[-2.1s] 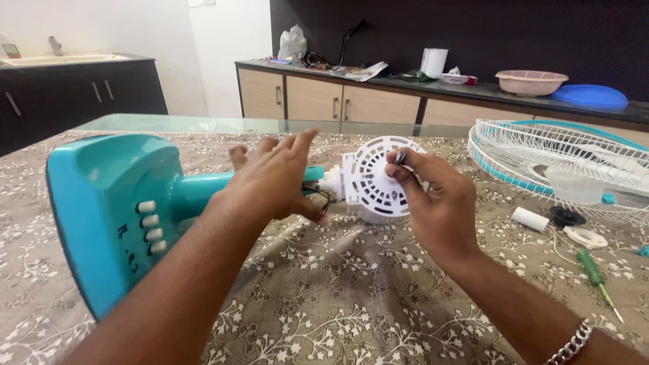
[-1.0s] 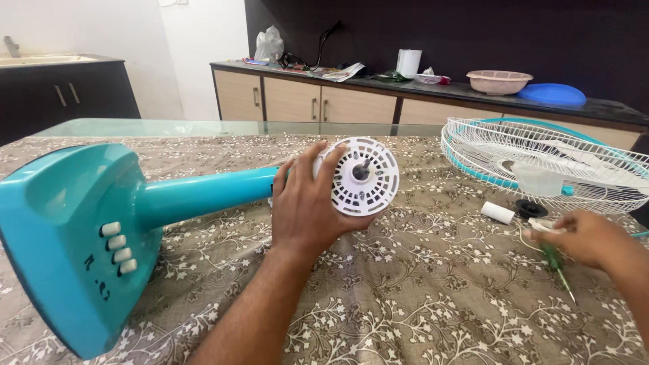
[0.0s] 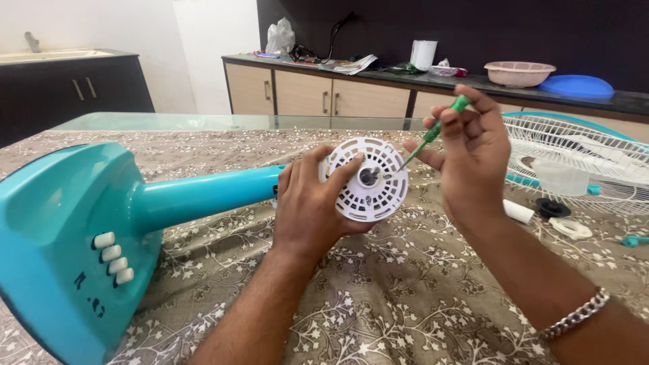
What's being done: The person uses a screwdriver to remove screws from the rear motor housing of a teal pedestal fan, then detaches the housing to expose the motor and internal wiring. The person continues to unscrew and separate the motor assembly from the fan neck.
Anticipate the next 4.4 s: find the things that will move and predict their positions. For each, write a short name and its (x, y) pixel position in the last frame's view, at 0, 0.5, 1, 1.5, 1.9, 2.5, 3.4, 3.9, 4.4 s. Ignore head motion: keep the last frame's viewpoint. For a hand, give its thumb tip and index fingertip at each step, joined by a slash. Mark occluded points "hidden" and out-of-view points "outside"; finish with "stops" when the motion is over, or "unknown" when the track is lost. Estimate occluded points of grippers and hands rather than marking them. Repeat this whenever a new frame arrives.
teal pedestal fan with white motor housing: (182, 199) (175, 212) (178, 205) stops
green-handled screwdriver: (431, 134) (420, 159) (427, 160) (421, 167) (400, 170) (405, 169) (405, 170) (402, 174) (407, 169)
left hand: (371, 230)/(358, 161) (374, 227)/(358, 161) (374, 229)/(361, 163) (379, 228)/(357, 165) (379, 224)/(356, 165) (379, 225)/(338, 150) stops
right hand: (448, 111)/(454, 89) (417, 165)/(421, 141) (427, 161)/(461, 125) (419, 166)/(451, 137) (392, 176)/(409, 143) (416, 170)/(421, 136) (420, 170)/(426, 143) (404, 170)/(414, 152) (418, 170)/(425, 144)

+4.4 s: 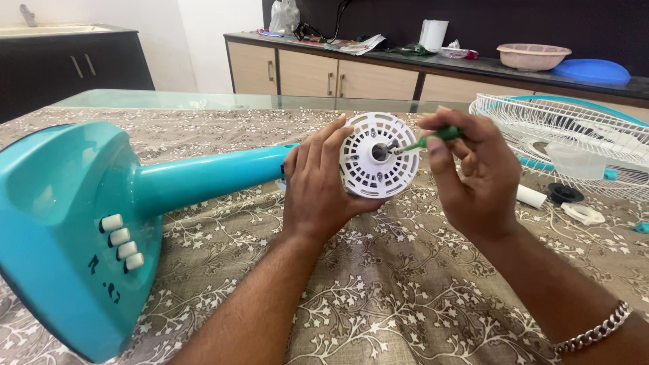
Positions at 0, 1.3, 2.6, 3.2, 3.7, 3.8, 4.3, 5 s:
green-handled screwdriver: (426, 141) (423, 148) (417, 151) (416, 157) (422, 162) (420, 161) (463, 137) (490, 188)
left hand: (386, 204)/(345, 127) (387, 204)/(347, 129) (390, 209)/(355, 132) stops
right hand: (433, 145)/(442, 118) (416, 155)/(432, 125) (404, 165)/(410, 157) (410, 163)/(407, 152) (409, 166)/(411, 156) (408, 165)/(409, 157) (442, 133)/(441, 132) (469, 202)/(492, 214)

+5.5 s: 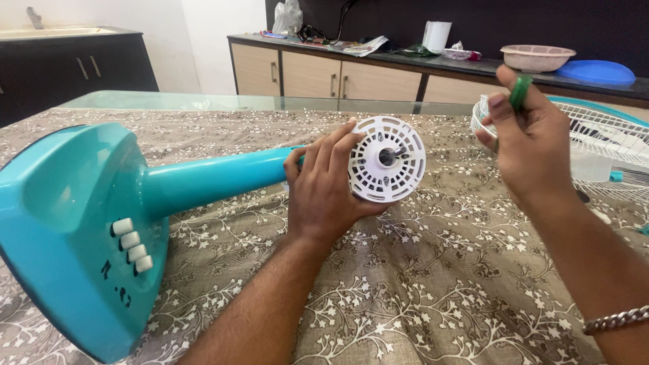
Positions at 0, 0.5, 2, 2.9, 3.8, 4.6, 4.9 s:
green-handled screwdriver: (518, 96) (456, 126) (413, 112) (406, 120) (414, 117) (413, 123) (411, 128)
right hand: (499, 97)/(494, 81) (450, 132)/(453, 113) (405, 113)/(410, 87) (406, 123)/(413, 99) (421, 116)/(427, 92) (414, 127)/(422, 94) (399, 126)/(405, 98)

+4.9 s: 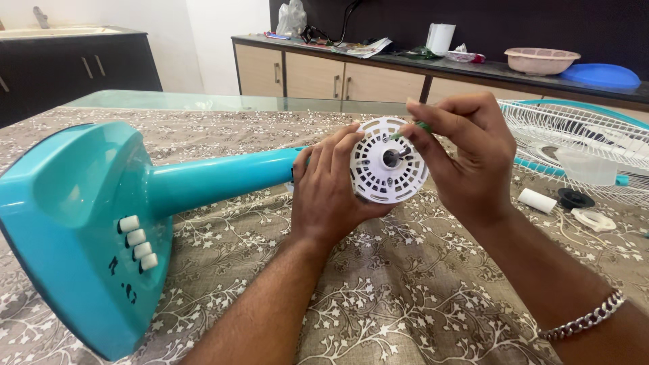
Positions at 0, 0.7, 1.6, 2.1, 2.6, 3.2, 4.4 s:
green-handled screwdriver: (414, 129) (414, 125) (415, 127) (418, 120) (416, 123) (416, 125) (415, 115)
right hand: (401, 127)/(408, 99) (410, 134)/(420, 101) (405, 128)/(418, 98) (425, 126)/(433, 95) (430, 127)/(432, 97) (416, 120)/(425, 92) (427, 119)/(433, 84)

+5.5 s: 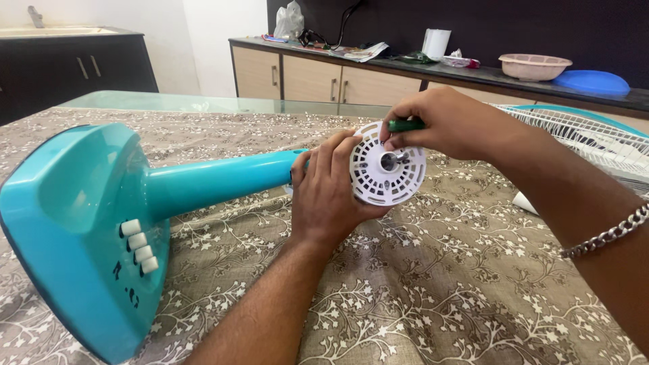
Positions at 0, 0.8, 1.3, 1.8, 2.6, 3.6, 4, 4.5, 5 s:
green-handled screwdriver: (406, 126) (401, 120) (475, 151) (491, 194) (445, 162) (428, 169) (407, 172) (409, 174) (411, 176)
right hand: (392, 149)/(386, 140) (390, 138)/(388, 134) (454, 165)/(481, 178) (477, 207)/(493, 214) (462, 148)/(460, 143) (423, 168)/(437, 156) (399, 181)/(395, 158) (403, 189)/(396, 172) (401, 184)/(400, 158)

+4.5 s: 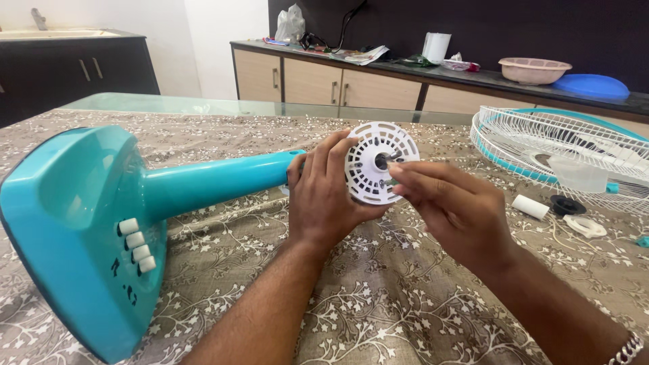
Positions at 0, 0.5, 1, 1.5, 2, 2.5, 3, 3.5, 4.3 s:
right hand: (400, 191)/(393, 174) (399, 186)/(397, 160) (403, 180)/(405, 148) (394, 187)/(396, 159) (402, 186)/(408, 157) (398, 184)/(412, 151) (395, 190)/(396, 163) (397, 191)/(401, 162) (397, 194)/(400, 174)

